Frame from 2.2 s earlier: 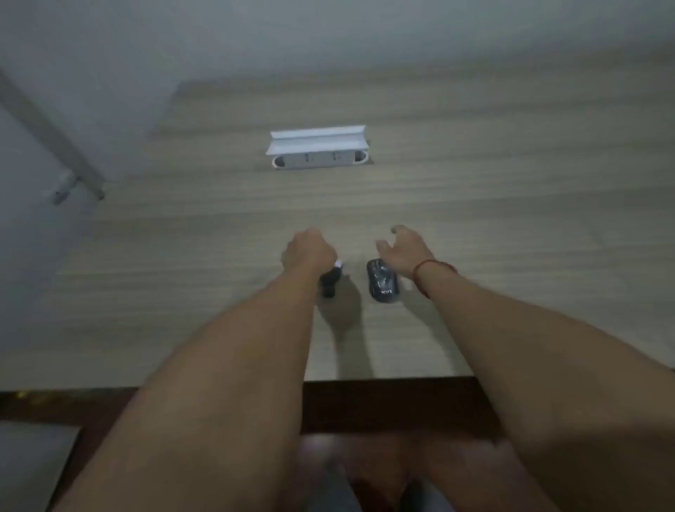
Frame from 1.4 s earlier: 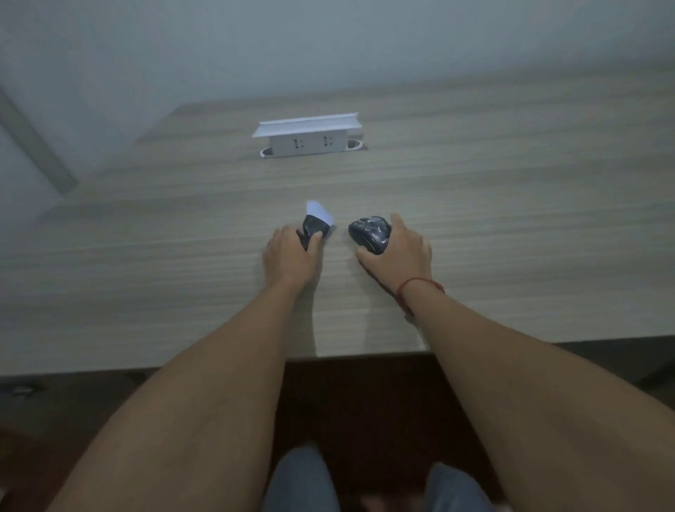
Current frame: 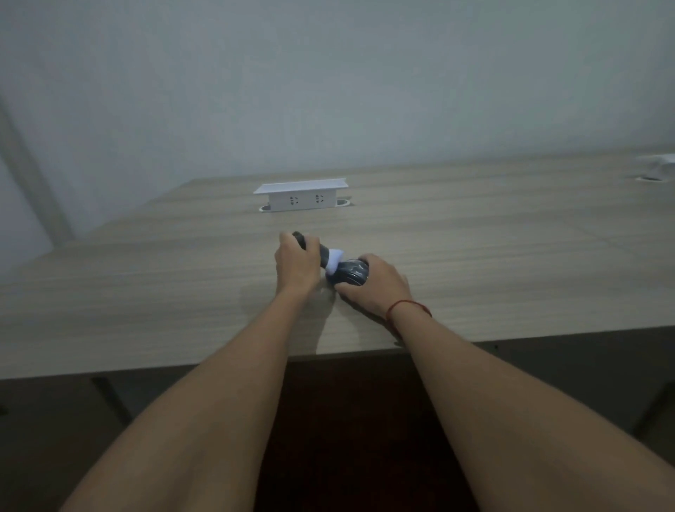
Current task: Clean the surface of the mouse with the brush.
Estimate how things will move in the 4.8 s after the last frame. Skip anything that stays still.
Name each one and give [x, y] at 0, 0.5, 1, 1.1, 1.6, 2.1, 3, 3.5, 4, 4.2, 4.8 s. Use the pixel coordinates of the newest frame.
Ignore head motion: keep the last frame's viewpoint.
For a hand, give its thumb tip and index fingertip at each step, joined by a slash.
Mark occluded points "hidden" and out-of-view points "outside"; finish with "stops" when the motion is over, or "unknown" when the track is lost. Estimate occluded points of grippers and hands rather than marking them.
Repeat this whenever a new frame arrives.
black-handled brush with white bristles: [321, 254] [325, 260] [327, 262] [318, 268] [334, 261] [324, 268] [323, 274] [316, 261] [321, 261] [316, 261] [313, 257]
left hand: [307, 234]/[303, 241] [309, 243]/[305, 250] [318, 239]/[309, 248] [311, 245]/[301, 254] [326, 237]/[317, 248] [316, 243]/[306, 251] [308, 249]/[301, 256] [299, 239]/[291, 244] [306, 244]/[302, 251] [303, 239]/[299, 246] [295, 240]/[294, 249]
right hand: [333, 286]/[350, 269] [335, 288]/[352, 270] [337, 291]/[357, 266] [342, 287]/[364, 257] [341, 291]/[356, 277] [342, 288]/[356, 272] [348, 293]/[358, 267] [340, 295]/[353, 264] [343, 297]/[349, 268] [345, 297]/[351, 268] [346, 269]/[365, 259]

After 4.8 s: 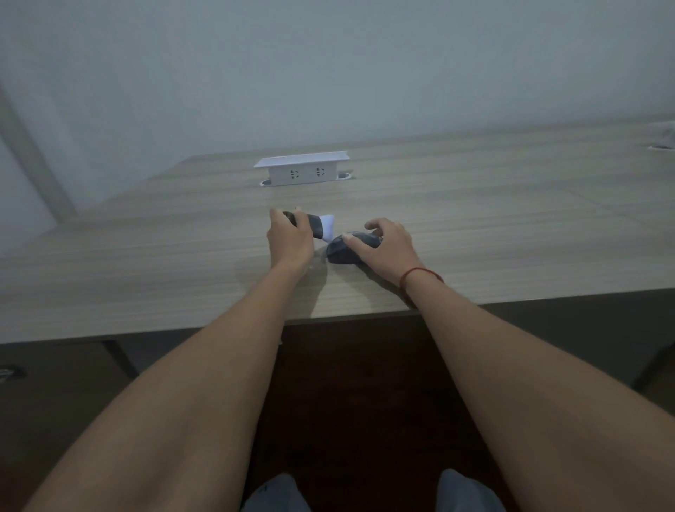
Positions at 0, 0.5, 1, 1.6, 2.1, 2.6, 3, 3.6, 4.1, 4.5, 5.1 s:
black-handled brush with white bristles: [312, 224] [323, 226] [325, 249] [317, 217] [326, 233] [319, 228] [330, 233] [342, 230] [331, 223] [341, 221] [319, 223]
left hand: [294, 208]/[293, 218] [307, 209]/[306, 220] [309, 224]/[302, 231] [300, 200]/[297, 209] [310, 212]/[306, 221] [303, 211]/[300, 219] [315, 209]/[310, 217] [325, 206]/[322, 216] [318, 202]/[315, 209] [325, 198]/[322, 206] [305, 205]/[304, 214]
right hand: [345, 236]/[365, 228] [356, 230]/[376, 236] [357, 230]/[377, 234] [343, 239]/[385, 228] [325, 257]/[359, 245] [334, 257]/[355, 247] [331, 259]/[354, 247] [335, 260]/[354, 245] [335, 261]/[352, 244] [329, 255]/[357, 243] [344, 258]/[360, 237]

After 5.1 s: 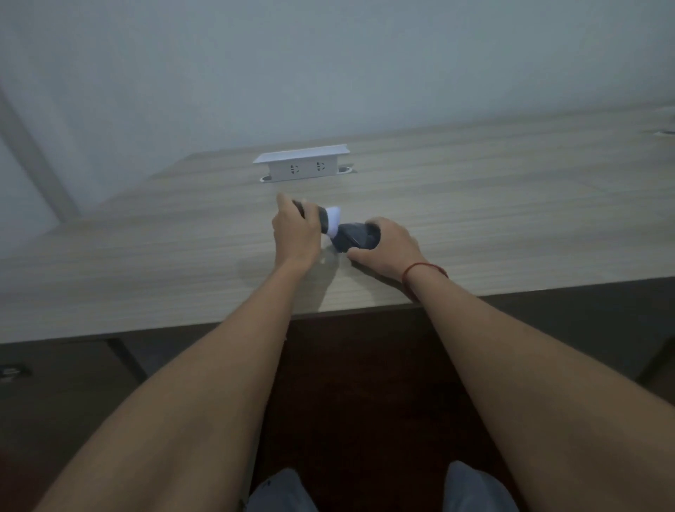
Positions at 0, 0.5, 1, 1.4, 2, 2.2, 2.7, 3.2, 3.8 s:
black-handled brush with white bristles: [320, 217] [321, 235] [325, 244] [326, 235] [318, 225] [328, 224] [308, 221] [315, 234] [316, 243]
left hand: [305, 200]/[304, 208] [312, 206]/[306, 210] [307, 218]/[300, 223] [312, 211]/[306, 218] [299, 205]/[296, 213] [306, 204]/[304, 212] [291, 201]/[289, 209] [300, 207]/[295, 213] [297, 220]/[295, 227]

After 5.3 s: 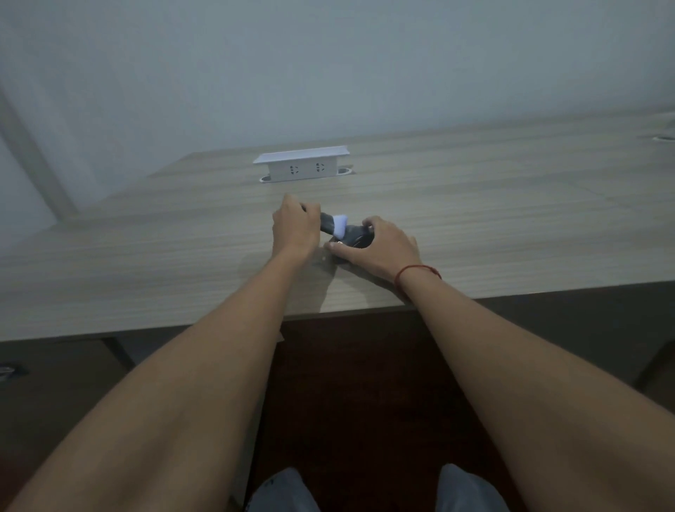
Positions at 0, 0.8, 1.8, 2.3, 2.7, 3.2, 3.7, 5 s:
black-handled brush with white bristles: [325, 222] [347, 215] [326, 225] [323, 224] [346, 204] [326, 225] [332, 221] [335, 211]
black wireless mouse: [354, 238] [357, 242] [357, 240] [357, 241] [358, 239] [357, 239] [358, 237] [363, 222]
left hand: [305, 200]/[305, 211] [336, 183]/[334, 198] [313, 194]/[311, 210] [305, 188]/[304, 204] [334, 173]/[332, 194] [316, 196]/[312, 213] [321, 189]/[317, 205] [321, 173]/[317, 191]
right hand: [325, 244]/[356, 236] [335, 250]/[381, 201] [332, 248]/[352, 230] [341, 256]/[358, 238] [341, 254]/[363, 227] [342, 255]/[381, 210] [330, 253]/[362, 232] [344, 239]/[366, 224]

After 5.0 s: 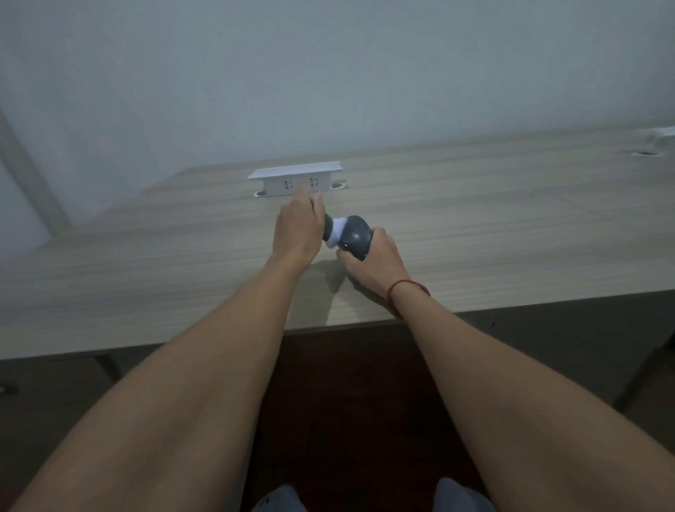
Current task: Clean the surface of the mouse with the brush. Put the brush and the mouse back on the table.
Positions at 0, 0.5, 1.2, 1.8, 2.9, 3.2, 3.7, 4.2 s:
black-handled brush with white bristles: [328, 226] [300, 247] [319, 258] [314, 263] [292, 256] [289, 253] [296, 249] [301, 244]
black wireless mouse: [355, 236] [347, 241] [347, 258] [336, 258] [342, 256] [338, 257] [342, 248] [343, 242]
left hand: [313, 190]/[310, 207] [289, 211]/[282, 223] [306, 238]/[307, 253] [310, 238]/[305, 261] [277, 241]/[264, 249] [286, 253]/[265, 266] [296, 254]/[280, 262] [308, 247]/[287, 255]
right hand: [336, 253]/[358, 238] [331, 248]/[361, 249] [350, 241]/[347, 260] [344, 234]/[344, 252] [373, 220]/[357, 244] [341, 238]/[347, 242] [328, 255]/[346, 243] [327, 248]/[353, 228]

